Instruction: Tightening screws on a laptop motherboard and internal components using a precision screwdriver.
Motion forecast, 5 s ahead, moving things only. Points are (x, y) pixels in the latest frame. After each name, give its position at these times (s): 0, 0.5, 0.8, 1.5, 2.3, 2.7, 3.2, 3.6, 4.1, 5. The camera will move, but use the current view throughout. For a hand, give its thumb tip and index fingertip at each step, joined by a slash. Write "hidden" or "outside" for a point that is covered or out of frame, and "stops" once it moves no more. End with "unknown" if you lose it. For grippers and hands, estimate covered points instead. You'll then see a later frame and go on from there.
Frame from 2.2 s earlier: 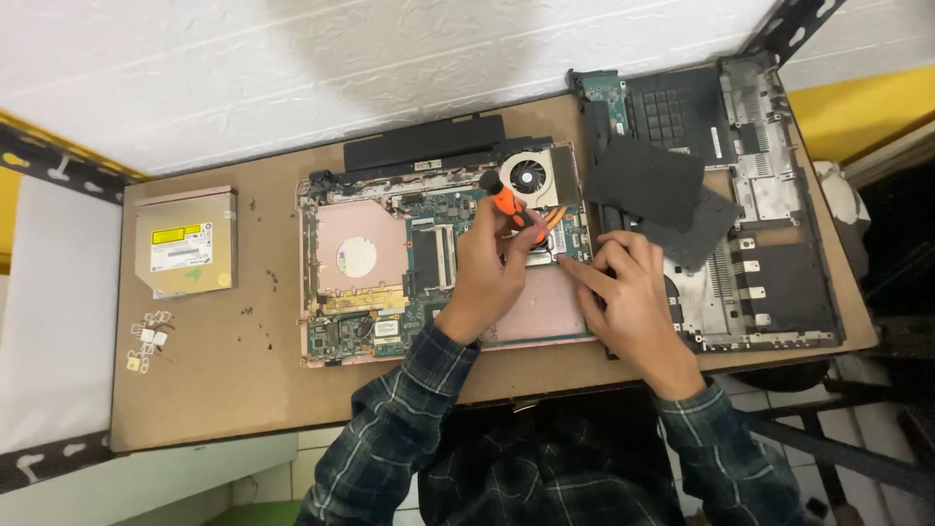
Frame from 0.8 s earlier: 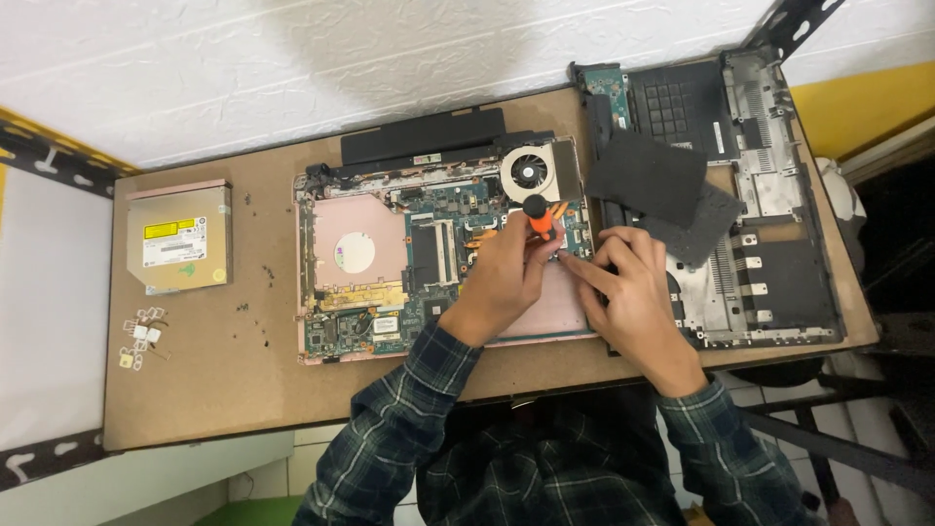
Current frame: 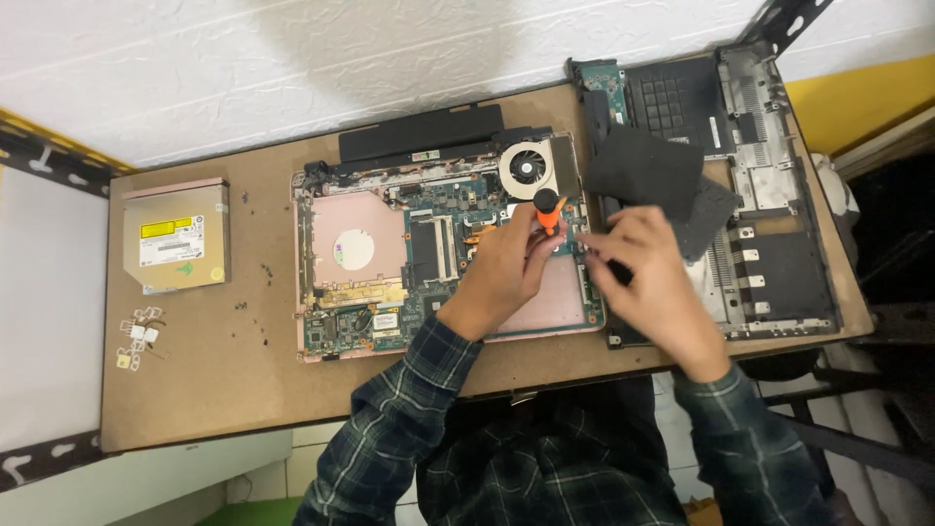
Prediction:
left hand: (563, 236)/(556, 216) (559, 234)/(563, 214) (575, 237)/(555, 220) (563, 231)/(553, 201) (559, 230)/(552, 225) (571, 225)/(549, 226) (567, 230)/(568, 204) (589, 240)/(566, 224) (563, 228)/(535, 241) (546, 236)/(540, 238)
right hand: (593, 261)/(578, 248) (579, 192)/(541, 182) (544, 212)/(544, 193) (554, 200)/(526, 182) (533, 223)/(528, 178) (544, 233)/(534, 183) (538, 222)/(535, 158) (539, 229)/(537, 155) (539, 208)/(538, 158) (514, 239)/(533, 157)

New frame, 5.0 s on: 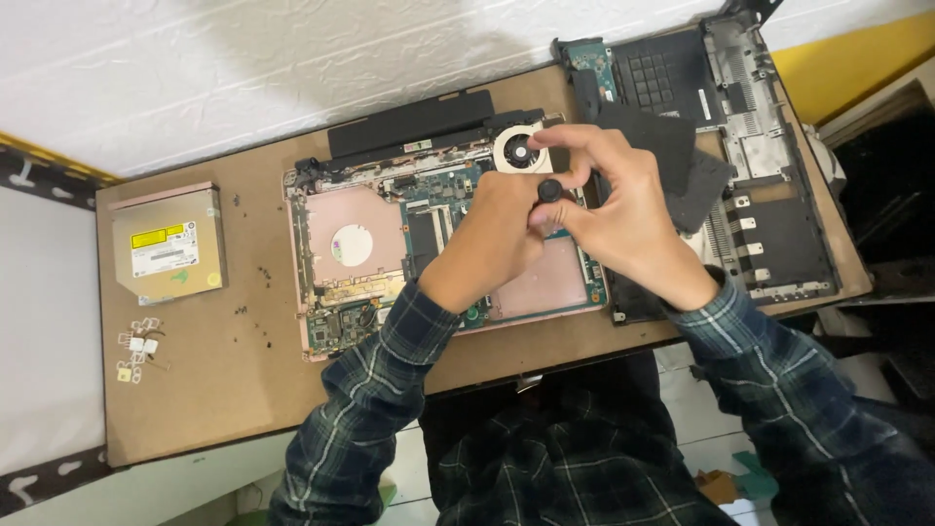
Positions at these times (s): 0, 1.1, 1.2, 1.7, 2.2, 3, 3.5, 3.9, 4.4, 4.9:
orange and black precision screwdriver: (548, 202) (425, 213) (402, 234) (418, 266) (517, 194) (517, 198) (471, 167) (176, 240) (231, 327) (264, 344)
left hand: (548, 218)/(543, 219) (441, 211)/(437, 199) (425, 235)/(417, 222) (441, 261)/(437, 251) (520, 219)/(526, 177) (514, 249)/(521, 171) (519, 213)/(493, 139) (183, 250)/(187, 241) (254, 326)/(243, 339) (304, 342)/(309, 342)
right hand: (519, 222)/(533, 137) (578, 231)/(576, 220) (568, 248)/(570, 239) (571, 245)/(562, 237) (572, 244)/(568, 222) (575, 244)/(570, 227) (576, 244)/(571, 225) (581, 240)/(577, 216) (566, 247)/(563, 222) (570, 239)/(566, 216)

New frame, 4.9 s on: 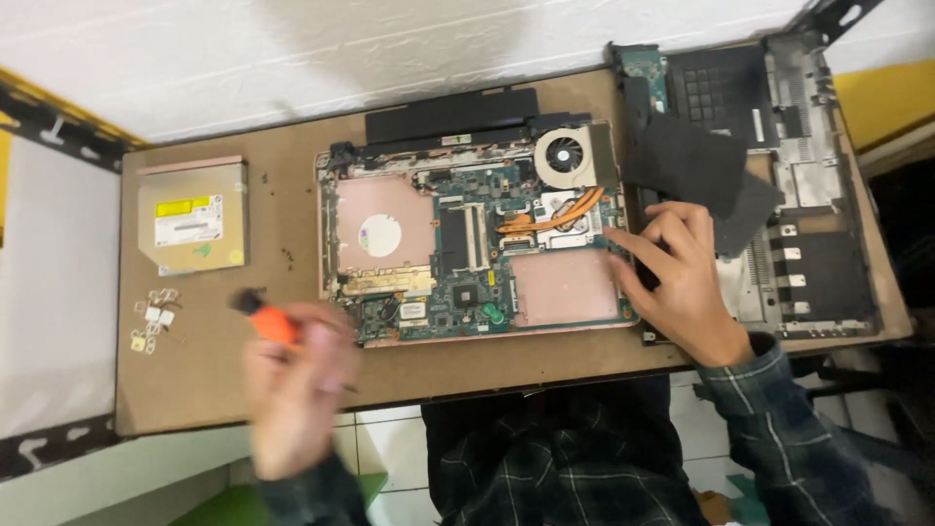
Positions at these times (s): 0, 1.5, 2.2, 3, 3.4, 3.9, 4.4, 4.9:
orange and black precision screwdriver: (289, 332) (505, 403) (495, 406) (498, 384) (489, 365) (486, 371) (469, 362) (433, 149)
left hand: (330, 334)/(335, 333) (532, 437)/(542, 377) (518, 428)/(523, 381) (548, 390)/(529, 364) (534, 363)/(519, 348) (534, 363)/(520, 352) (515, 359)/(500, 344) (471, 164)/(463, 139)
right hand: (606, 252)/(606, 228) (616, 362)/(615, 352) (612, 367)/(614, 362) (599, 355)/(604, 352) (592, 345)/(601, 337) (588, 345)/(597, 342) (591, 365)/(607, 334) (591, 246)/(588, 237)

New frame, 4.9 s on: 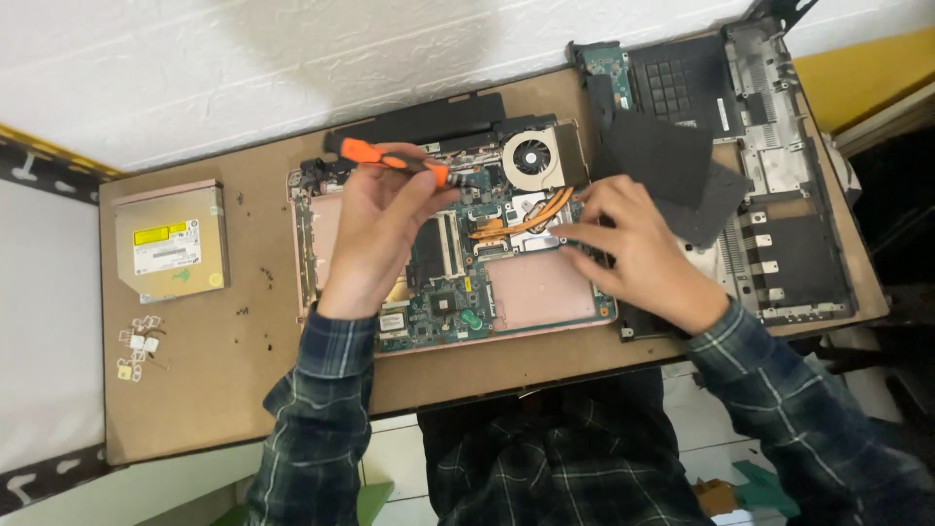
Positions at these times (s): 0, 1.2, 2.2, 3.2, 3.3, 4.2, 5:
orange and black precision screwdriver: (394, 161) (463, 180) (470, 179) (495, 179) (496, 178) (497, 172) (505, 173)
left hand: (433, 174)/(425, 149) (486, 189)/(474, 178) (490, 189)/(481, 181) (507, 196)/(496, 196) (503, 194)/(495, 201) (513, 191)/(500, 178) (535, 193)/(514, 154)
right hand: (564, 246)/(561, 237) (577, 237)/(561, 232) (577, 238)/(561, 231) (513, 182)/(491, 128) (489, 174)/(460, 126) (472, 191)/(474, 153) (510, 150)/(461, 131)

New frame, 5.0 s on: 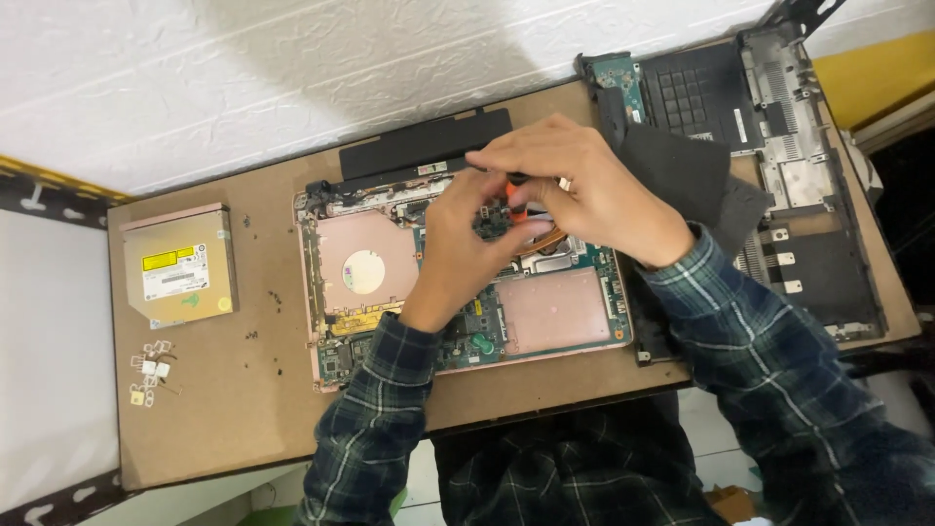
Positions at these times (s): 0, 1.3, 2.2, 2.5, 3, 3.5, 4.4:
orange and black precision screwdriver: (516, 200) (494, 202) (512, 194) (503, 197) (508, 191) (507, 192) (519, 187)
left hand: (547, 220)/(525, 180) (522, 215)/(510, 211) (534, 213)/(515, 207) (526, 212)/(513, 207) (532, 211)/(516, 204) (531, 210)/(521, 205) (551, 224)/(521, 196)
right hand: (521, 177)/(470, 161) (490, 196)/(466, 186) (502, 196)/(495, 181) (500, 190)/(485, 191) (497, 196)/(494, 168) (495, 196)/(492, 181) (497, 204)/(501, 178)

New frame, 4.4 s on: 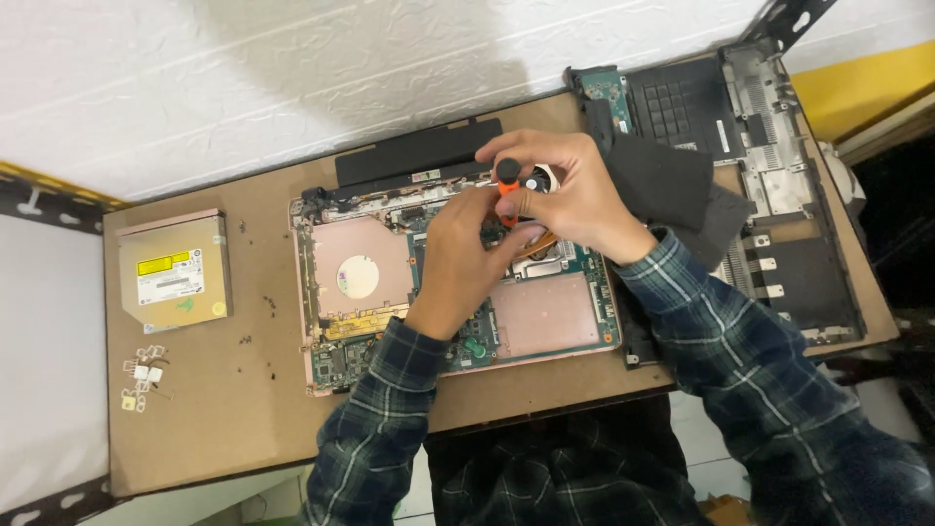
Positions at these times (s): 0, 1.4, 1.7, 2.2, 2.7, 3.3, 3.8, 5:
orange and black precision screwdriver: (508, 194) (296, 191) (298, 190) (302, 188) (298, 190) (299, 192) (415, 203) (495, 258)
left hand: (540, 231)/(511, 204) (342, 182)/(332, 174) (344, 180)/(333, 172) (346, 179)/(336, 170) (342, 180)/(331, 172) (344, 180)/(333, 172) (430, 205)/(437, 198) (494, 280)/(487, 247)
right hand: (487, 210)/(492, 186) (508, 270)/(513, 240) (509, 270)/(515, 246) (592, 259)/(576, 244) (589, 312)/(581, 295) (581, 304)/(557, 258) (582, 306)/(561, 258) (581, 210)/(574, 178)

